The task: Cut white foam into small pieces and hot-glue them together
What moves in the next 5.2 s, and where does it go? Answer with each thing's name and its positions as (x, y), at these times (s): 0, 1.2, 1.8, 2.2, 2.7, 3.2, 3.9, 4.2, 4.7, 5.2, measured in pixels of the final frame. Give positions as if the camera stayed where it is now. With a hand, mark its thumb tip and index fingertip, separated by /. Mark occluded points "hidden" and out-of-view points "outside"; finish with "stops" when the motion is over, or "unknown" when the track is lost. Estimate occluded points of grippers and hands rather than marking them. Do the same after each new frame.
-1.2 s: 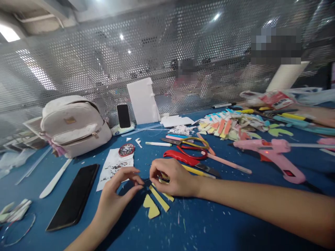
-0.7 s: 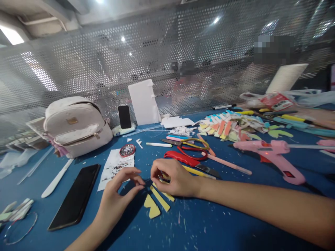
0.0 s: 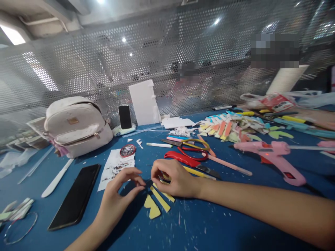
left hand: (141, 184)/(140, 174) (140, 182)/(139, 174) (139, 185)/(137, 177) (141, 185)/(139, 176) (147, 187)/(145, 178) (142, 184)/(138, 174) (140, 184)/(137, 174) (140, 184)/(136, 173) (142, 185)/(139, 176) (141, 179)/(145, 180)
right hand: (154, 179)/(156, 180) (154, 181)/(155, 182) (153, 182)/(154, 183) (153, 186)/(153, 186) (151, 187)/(150, 187) (153, 179)/(154, 179) (155, 180)/(156, 180) (155, 180)/(156, 180) (153, 183)/(156, 184) (150, 186)/(150, 185)

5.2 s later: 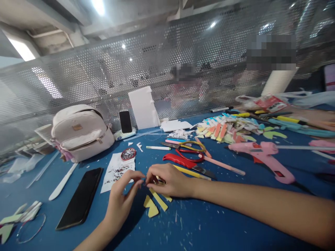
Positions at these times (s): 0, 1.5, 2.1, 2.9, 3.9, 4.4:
yellow foam fishbone on a thread: (158, 199) (158, 200) (160, 194) (160, 196) (161, 195) (161, 192)
left hand: (140, 180)/(143, 181) (137, 162)/(135, 149) (153, 159)/(151, 160) (143, 161)/(144, 167) (150, 161)/(146, 164) (149, 165)/(147, 162)
right hand: (148, 186)/(149, 185) (159, 176)/(154, 168) (162, 179)/(162, 170) (158, 173)/(158, 165) stops

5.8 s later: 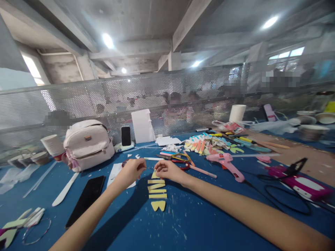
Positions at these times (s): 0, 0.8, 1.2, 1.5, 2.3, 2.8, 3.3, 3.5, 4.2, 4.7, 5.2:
left hand: (149, 169)/(146, 169) (145, 171)/(147, 174) (146, 173)/(148, 176) (146, 173)/(148, 176) (153, 169)/(153, 171) (154, 168)/(151, 168) (153, 169)/(151, 171) (153, 168)/(152, 170) (151, 166)/(150, 166) (148, 165)/(149, 166) (143, 163)/(148, 164)
right hand: (154, 176)/(155, 171) (156, 175)/(156, 171) (155, 172)/(155, 171) (154, 174)/(154, 174) (153, 167)/(155, 165) (153, 165)/(154, 163) (154, 160)/(154, 159) (153, 163)/(153, 162) (152, 166)/(153, 165) (153, 163)/(150, 166) (157, 162)/(151, 164)

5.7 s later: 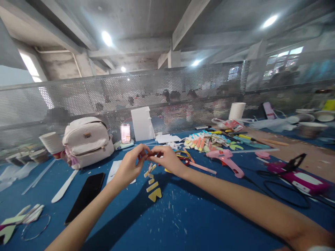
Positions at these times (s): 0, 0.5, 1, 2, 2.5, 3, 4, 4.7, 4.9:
left hand: (146, 156)/(149, 155) (145, 156)/(149, 153) (147, 155)/(147, 151) (147, 157)/(148, 158) (149, 157)/(148, 157) (149, 157)/(148, 160) (157, 165)/(157, 160) (159, 168)/(157, 168) (161, 169)/(159, 170)
right hand: (147, 158)/(147, 159) (149, 160)/(148, 162) (149, 160)/(148, 161) (149, 161)/(149, 161) (149, 162)/(149, 162) (148, 162)/(148, 163) (153, 153)/(153, 154) (152, 155)/(152, 158) (152, 154)/(152, 157)

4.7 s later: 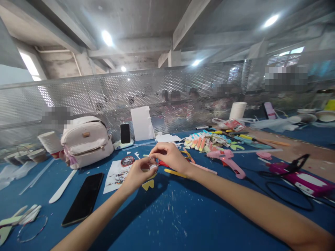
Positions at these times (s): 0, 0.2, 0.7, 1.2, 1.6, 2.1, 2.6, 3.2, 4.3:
yellow foam fishbone on a thread: (149, 180) (149, 181) (153, 176) (157, 174) (158, 177) (164, 179) (165, 181) (166, 179) (158, 179)
left hand: (159, 169)/(156, 168) (160, 169)/(159, 170) (162, 174)/(159, 166) (156, 162)/(157, 158) (156, 163)/(153, 162) (157, 161)/(154, 163) (165, 170)/(159, 168) (163, 168)/(159, 164) (153, 156)/(150, 157)
right hand: (152, 155)/(151, 158) (152, 154)/(151, 157) (154, 147)/(156, 148) (157, 141)/(157, 144) (156, 143)/(157, 146) (153, 149)/(155, 151) (150, 154)/(152, 155) (151, 152)/(153, 154) (151, 152)/(150, 154)

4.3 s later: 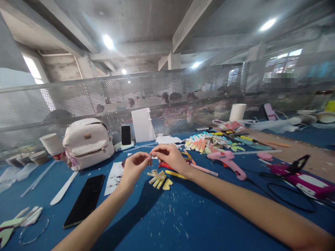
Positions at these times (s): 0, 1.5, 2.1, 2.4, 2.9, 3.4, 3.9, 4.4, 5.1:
right hand: (152, 153)/(151, 156) (153, 155)/(150, 143) (152, 159)/(153, 158) (152, 159)/(154, 159) (150, 161)/(153, 162) stops

